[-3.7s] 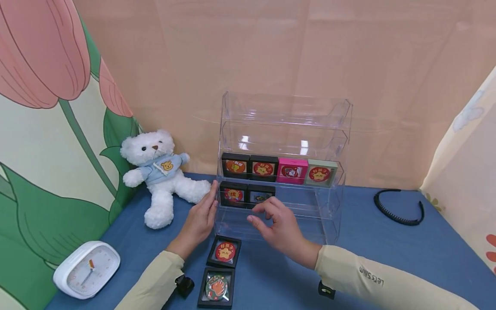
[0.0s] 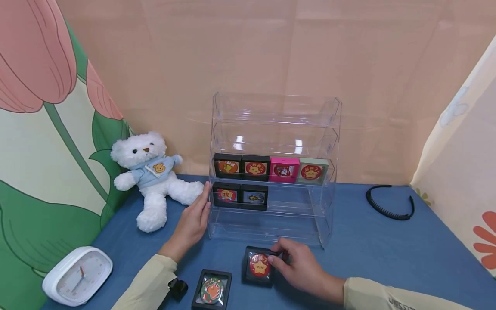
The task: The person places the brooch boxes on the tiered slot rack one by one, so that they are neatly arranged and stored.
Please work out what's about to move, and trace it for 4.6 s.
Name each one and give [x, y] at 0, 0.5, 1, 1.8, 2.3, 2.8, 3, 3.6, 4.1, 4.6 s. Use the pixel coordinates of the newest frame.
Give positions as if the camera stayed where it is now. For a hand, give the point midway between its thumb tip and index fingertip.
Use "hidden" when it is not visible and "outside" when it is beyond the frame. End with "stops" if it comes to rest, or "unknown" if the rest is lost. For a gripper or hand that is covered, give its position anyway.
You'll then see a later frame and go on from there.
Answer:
black brooch box with red and yellow star badge: [260, 265] [270, 259] [280, 235] [286, 199] [285, 195] [283, 194] [282, 195] stops
right hand: [265, 257] [276, 250] [288, 228] [296, 194] [293, 188] [289, 190] [288, 191] [288, 194] stops

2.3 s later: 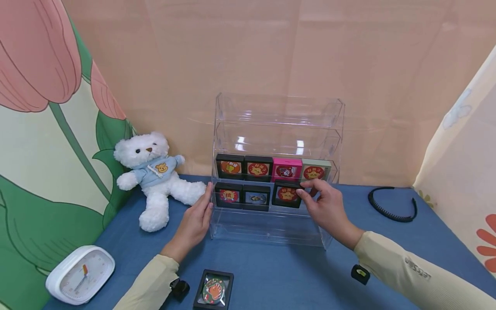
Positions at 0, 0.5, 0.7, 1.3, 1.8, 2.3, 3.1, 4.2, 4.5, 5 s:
right hand: [295, 189] [291, 191] [291, 192] [290, 195] [290, 196] [289, 196] [289, 197] [230, 283] [224, 292] [223, 288]

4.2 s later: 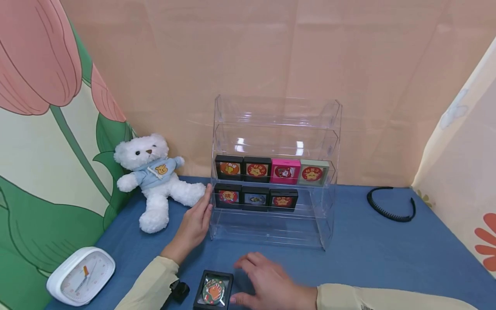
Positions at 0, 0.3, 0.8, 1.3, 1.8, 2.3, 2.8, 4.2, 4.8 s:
black brooch box with green and orange badge: [214, 291] [214, 291] [214, 291] [216, 291] [222, 290] [256, 281] [288, 269] [321, 187] [316, 193]
right hand: [229, 283] [223, 292] [222, 288] [224, 290] [231, 284] [264, 272] [295, 260] [334, 182] [326, 187]

